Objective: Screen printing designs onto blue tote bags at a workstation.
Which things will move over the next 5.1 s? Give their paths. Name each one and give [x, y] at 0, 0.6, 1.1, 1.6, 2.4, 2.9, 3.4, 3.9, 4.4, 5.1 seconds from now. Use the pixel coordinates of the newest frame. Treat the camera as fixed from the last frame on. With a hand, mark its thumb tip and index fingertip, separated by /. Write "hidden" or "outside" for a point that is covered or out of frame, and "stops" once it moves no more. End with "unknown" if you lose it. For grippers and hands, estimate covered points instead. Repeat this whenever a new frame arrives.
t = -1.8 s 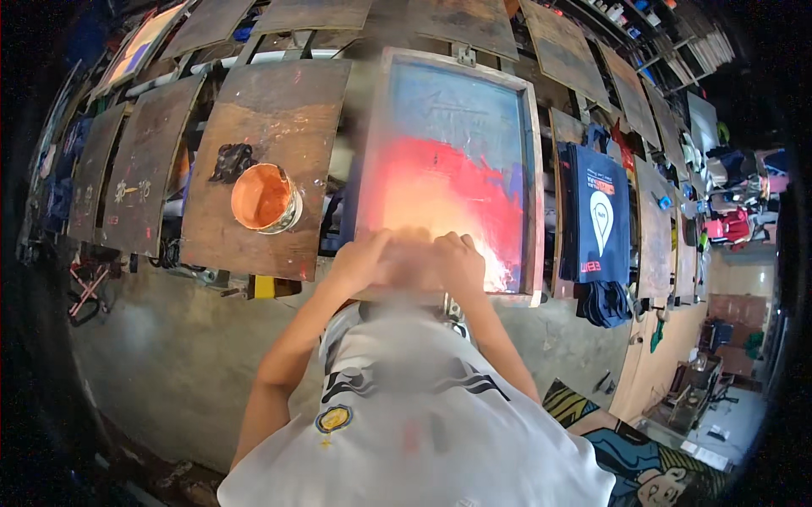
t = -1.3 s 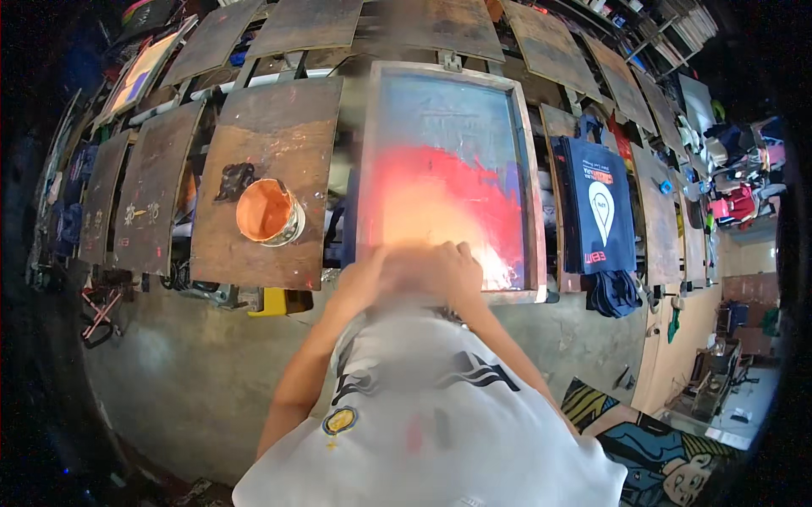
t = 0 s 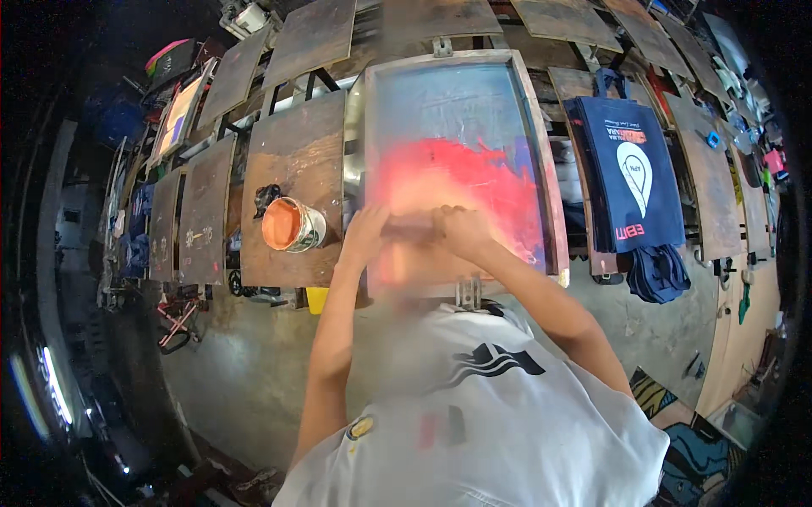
wooden squeegee: [410, 226] [402, 246] [415, 236] [416, 228] [413, 257] [402, 241] [395, 236] [434, 252] [404, 238] [417, 255]
left hand: [399, 236]/[385, 219] [380, 247]/[380, 230] [398, 257]/[389, 234] [400, 239]/[394, 215] [397, 269]/[384, 249] [393, 254]/[378, 235] [383, 247]/[375, 228] [416, 272]/[404, 249] [397, 256]/[379, 239] [393, 266]/[393, 250]
right hand: [436, 237]/[440, 222] [428, 264]/[430, 250] [447, 253]/[446, 241] [442, 245]/[445, 228] [441, 262]/[436, 250] [439, 239]/[434, 232] [432, 242]/[427, 233] [465, 264]/[462, 247] [434, 232]/[429, 223] [447, 258]/[440, 248]

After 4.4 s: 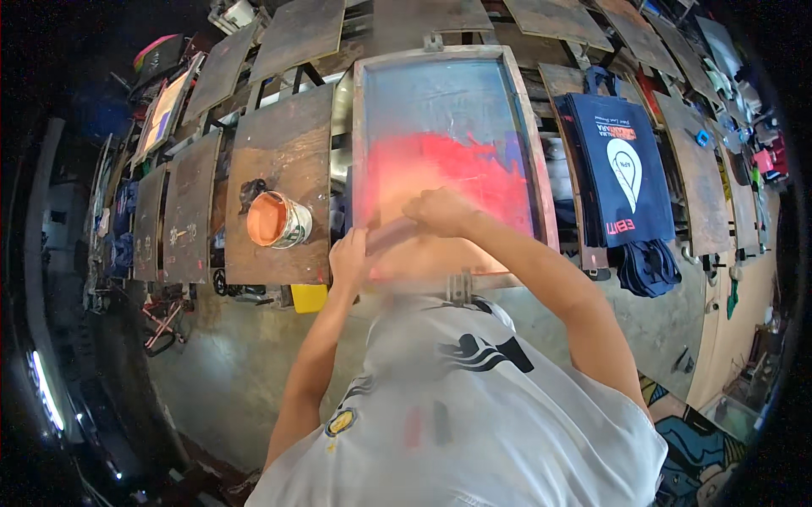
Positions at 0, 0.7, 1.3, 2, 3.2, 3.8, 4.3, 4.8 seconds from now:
wooden squeegee: [392, 233] [406, 250] [398, 244] [492, 202] [442, 204] [492, 205] [399, 208] [420, 179]
left hand: [385, 251]/[367, 234] [381, 262]/[381, 246] [370, 258]/[374, 238] [466, 198]/[482, 178] [419, 211]/[428, 183] [472, 199]/[492, 179] [400, 225]/[375, 206] [390, 186]/[391, 165]
right hand: [423, 226]/[418, 218] [436, 253]/[429, 243] [429, 245]/[424, 237] [497, 229]/[513, 214] [454, 230]/[466, 210] [494, 238]/[515, 225] [418, 195]/[414, 182] [440, 194]/[446, 177]

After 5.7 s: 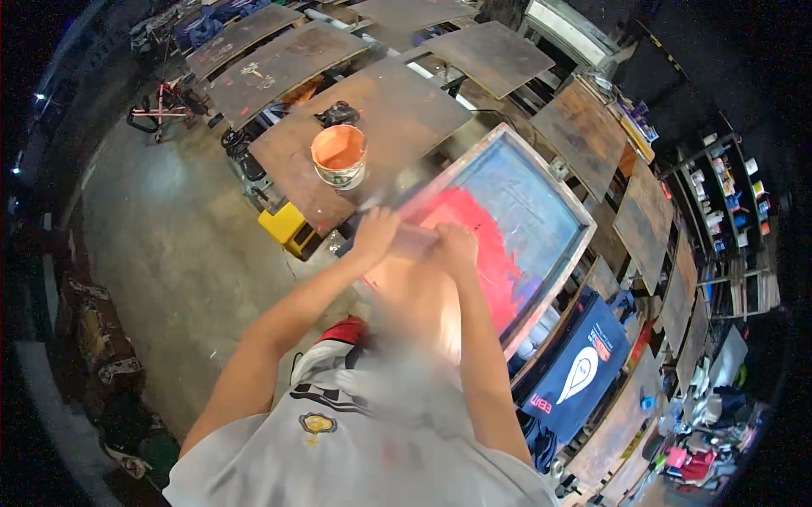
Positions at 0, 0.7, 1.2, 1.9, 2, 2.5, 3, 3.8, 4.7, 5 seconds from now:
wooden squeegee: [415, 238] [438, 233] [410, 239] [430, 252] [448, 250] [481, 245] [421, 247] [491, 295] [423, 255] [402, 286]
left hand: [394, 246]/[394, 223] [421, 237]/[427, 212] [398, 253]/[386, 232] [409, 253]/[417, 227] [426, 249]/[437, 224] [468, 246]/[477, 223] [415, 256]/[418, 225] [471, 279]/[498, 275] [406, 248]/[418, 229] [372, 287]/[390, 269]
right hand: [435, 249]/[440, 237] [448, 251]/[463, 238] [435, 248]/[434, 225] [438, 271]/[455, 259] [447, 270]/[466, 261] [481, 272]/[499, 266] [432, 272]/[447, 251] [473, 321]/[497, 320] [430, 275]/[444, 274] [408, 307]/[414, 305]

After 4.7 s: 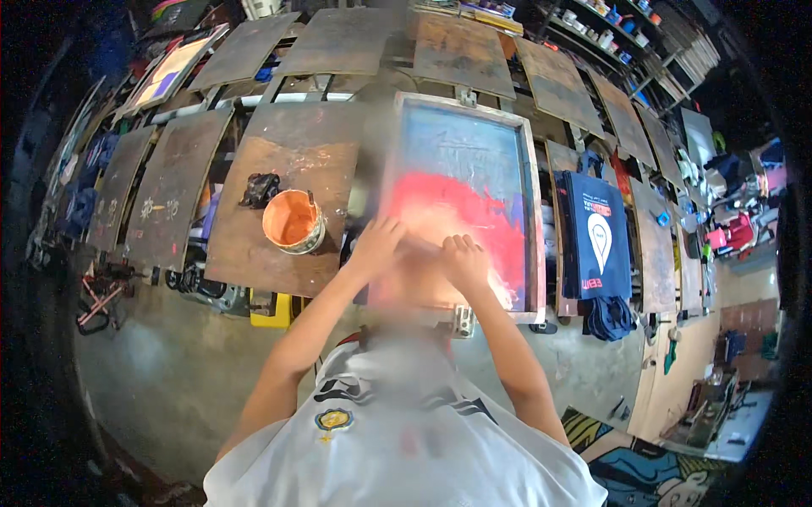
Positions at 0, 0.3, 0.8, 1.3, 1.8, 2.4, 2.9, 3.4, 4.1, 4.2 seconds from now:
wooden squeegee: [421, 248] [426, 286] [424, 289] [425, 285] [422, 293] [425, 279] [429, 253] [431, 253] [431, 250] [429, 243]
left hand: [403, 254]/[402, 232] [404, 305]/[406, 281] [414, 309]/[411, 282] [419, 302]/[409, 277] [417, 314]/[405, 287] [423, 299]/[408, 276] [436, 253]/[433, 243] [413, 269]/[420, 245] [417, 262]/[421, 240] [419, 255]/[421, 233]
right hand: [438, 260]/[449, 250] [443, 297]/[446, 292] [437, 306]/[438, 290] [432, 298]/[441, 289] [429, 306]/[436, 294] [431, 297]/[440, 289] [440, 268]/[444, 250] [446, 271]/[444, 250] [446, 259]/[444, 247] [444, 250]/[442, 238]

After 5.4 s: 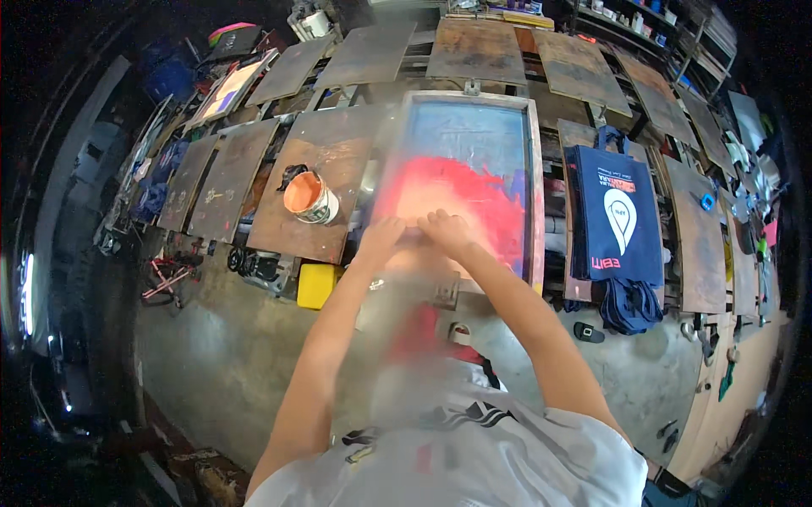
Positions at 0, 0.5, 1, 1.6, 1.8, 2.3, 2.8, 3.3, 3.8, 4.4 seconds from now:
wooden squeegee: [414, 232] [424, 254] [429, 266] [417, 236] [424, 267] [419, 212] [469, 194] [424, 186] [411, 212] [493, 206]
left hand: [408, 246]/[401, 230] [407, 268]/[407, 255] [409, 280]/[409, 268] [401, 243]/[401, 234] [404, 280]/[406, 267] [400, 218]/[403, 205] [455, 184]/[468, 176] [411, 200]/[407, 176] [405, 232]/[390, 212] [472, 204]/[489, 189]
right hand: [435, 243]/[426, 225] [438, 265]/[440, 251] [445, 271]/[445, 264] [439, 240]/[434, 228] [442, 272]/[440, 260] [435, 219]/[436, 211] [467, 209]/[483, 202] [437, 186]/[441, 172] [424, 212]/[426, 198] [491, 225]/[510, 217]

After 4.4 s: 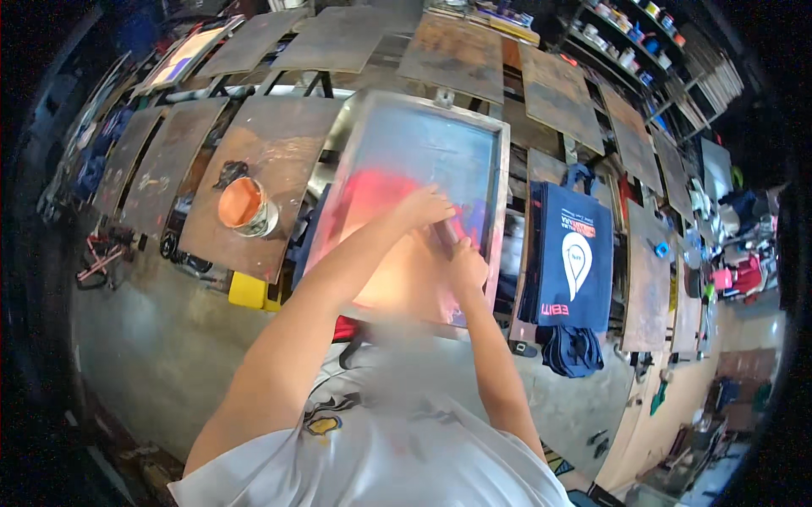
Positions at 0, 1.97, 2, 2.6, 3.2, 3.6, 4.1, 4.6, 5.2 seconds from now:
wooden squeegee: [447, 236] [365, 232] [365, 231] [458, 267] [375, 229] [354, 233] [460, 273] [397, 255] [441, 266]
left hand: [424, 229]/[444, 216] [352, 240]/[360, 216] [349, 240]/[356, 216] [453, 250]/[460, 251] [363, 237]/[370, 209] [349, 249]/[332, 225] [442, 266]/[459, 257] [389, 239]/[398, 234] [434, 248]/[442, 248]
right hand: [442, 256]/[463, 251] [373, 252]/[393, 234] [372, 251]/[390, 232] [445, 288]/[470, 287] [380, 244]/[396, 229] [367, 242]/[368, 217] [452, 300]/[472, 290] [395, 280]/[409, 271] [432, 289]/[455, 284]

